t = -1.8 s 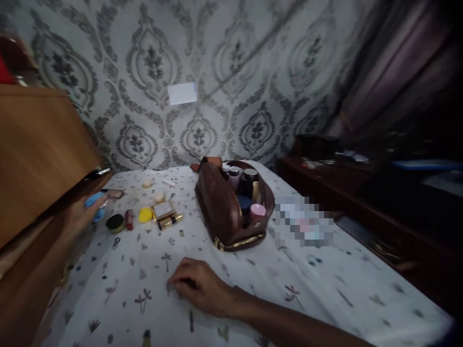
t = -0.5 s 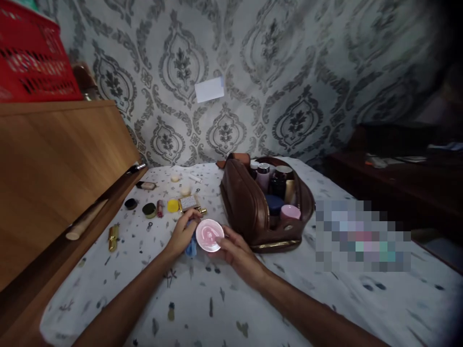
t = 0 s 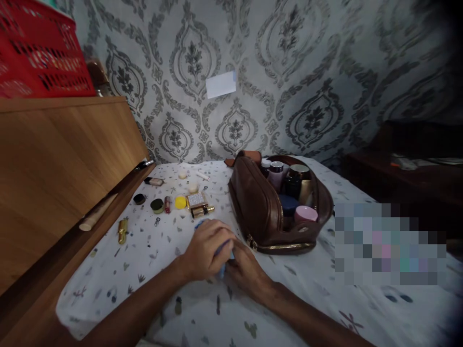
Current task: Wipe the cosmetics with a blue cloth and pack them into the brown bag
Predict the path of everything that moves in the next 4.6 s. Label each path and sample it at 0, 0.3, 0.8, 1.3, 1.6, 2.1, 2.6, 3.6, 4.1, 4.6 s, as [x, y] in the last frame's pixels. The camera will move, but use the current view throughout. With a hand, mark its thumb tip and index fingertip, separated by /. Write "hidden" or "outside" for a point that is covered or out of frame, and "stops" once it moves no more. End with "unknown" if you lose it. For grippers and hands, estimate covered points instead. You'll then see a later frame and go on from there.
blue cloth: [224, 260] [212, 236] [201, 228] [206, 238] [204, 232] [202, 236] [201, 228] [206, 242] [205, 236] [213, 239]
left hand: [226, 240]/[233, 242] [212, 219]/[221, 225] [212, 220]/[212, 218] [213, 217]/[223, 224] [217, 222]/[219, 224] [216, 220]/[222, 225] [216, 223]/[215, 222] [215, 226]/[215, 221] [210, 226]/[213, 213] [222, 244]/[225, 220]
right hand: [221, 255]/[213, 246] [217, 245]/[214, 241] [221, 241]/[218, 227] [219, 244]/[220, 235] [218, 247]/[217, 236] [218, 247]/[217, 234] [217, 247]/[218, 236] [223, 246]/[216, 226] [232, 253]/[225, 224] [234, 232]/[222, 221]

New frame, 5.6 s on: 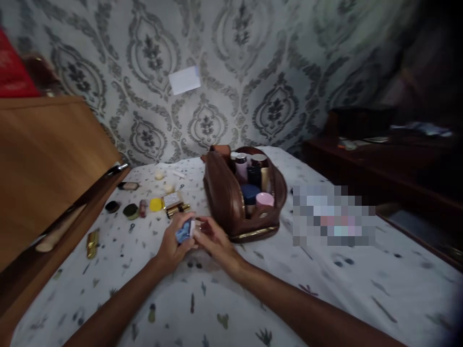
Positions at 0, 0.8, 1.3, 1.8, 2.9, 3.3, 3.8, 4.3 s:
blue cloth: [183, 232] [169, 227] [174, 232] [176, 226] [178, 236] [175, 239] [175, 236] [184, 234]
round pink compact: [195, 229] [187, 237] [191, 236] [186, 232] [189, 233] [187, 235] [190, 236] [199, 228]
left hand: [192, 236]/[194, 216] [175, 225]/[187, 215] [184, 232]/[186, 213] [184, 225]/[188, 214] [185, 233]/[194, 217] [190, 244]/[194, 218] [189, 244]/[195, 217] [193, 241]/[196, 211]
right hand: [192, 230]/[193, 221] [193, 223]/[191, 236] [188, 231]/[194, 232] [194, 226]/[196, 234] [191, 231]/[199, 236] [193, 228]/[196, 237] [197, 226]/[199, 234] unknown

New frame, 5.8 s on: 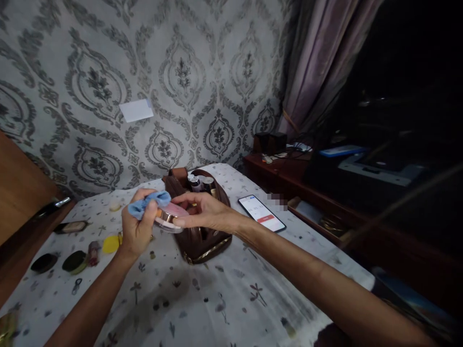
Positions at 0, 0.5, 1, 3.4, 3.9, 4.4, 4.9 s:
blue cloth: [147, 203] [156, 183] hidden [156, 213] stops
left hand: [154, 198]/[159, 198] [161, 180]/[164, 181] [184, 205]/[183, 196] [156, 215]/[165, 203] stops
right hand: [170, 226]/[166, 206] [169, 222]/[170, 202] [170, 231]/[169, 206] [173, 203]/[170, 199] [179, 205]/[172, 195] unknown

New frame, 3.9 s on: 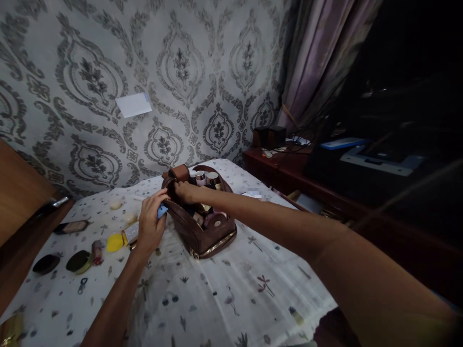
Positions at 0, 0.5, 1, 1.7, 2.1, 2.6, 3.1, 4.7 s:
jar with navy blue lid: hidden hidden [180, 188] [183, 182] [185, 180] [185, 180] [185, 180] [178, 181]

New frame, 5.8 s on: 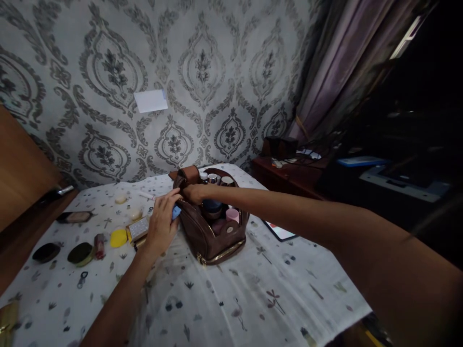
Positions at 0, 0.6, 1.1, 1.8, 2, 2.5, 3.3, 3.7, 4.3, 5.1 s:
jar with navy blue lid: [212, 207] [212, 207] [208, 208] [204, 209] [202, 210] [211, 204] [212, 209] [210, 201] stops
left hand: [174, 214]/[184, 198] [173, 216]/[184, 199] [175, 215]/[184, 199] [175, 215]/[184, 199] [175, 215]/[184, 199] [174, 215]/[184, 200] [175, 216]/[185, 199] [175, 215]/[185, 199] [176, 215]/[185, 198] [180, 209]/[192, 193]
right hand: [182, 205]/[182, 200] [194, 195]/[189, 194] [197, 209]/[192, 206] [210, 232]/[199, 227] [209, 222]/[202, 210] [215, 209]/[211, 198] [220, 212]/[204, 206] [214, 198]/[202, 192] [212, 201]/[202, 196] [201, 290]/[202, 294]

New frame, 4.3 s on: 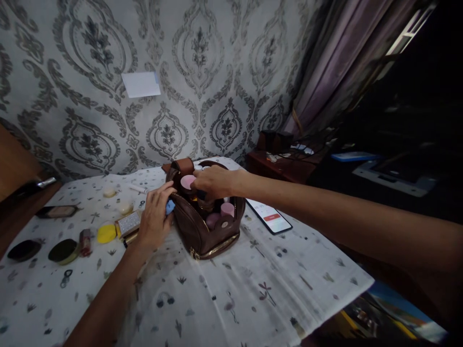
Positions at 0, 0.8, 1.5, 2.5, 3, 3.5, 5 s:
blue cloth: [170, 206] [173, 202] [155, 233] [138, 211] [140, 216] [124, 219] [156, 262]
square gold compact: [129, 225] [129, 225] [129, 225] hidden hidden [135, 214] [170, 269]
left hand: [168, 210]/[178, 192] [172, 203]/[185, 186] [147, 239]/[160, 220] [149, 213]/[135, 218] [146, 219]/[144, 208] [138, 217]/[131, 205] [163, 258]/[174, 241]
right hand: [206, 195]/[196, 189] [194, 286]/[195, 290] [191, 283]/[186, 291] [169, 300]/[164, 304] [168, 299]/[163, 303] [169, 296]/[161, 300] [166, 274]/[171, 274]

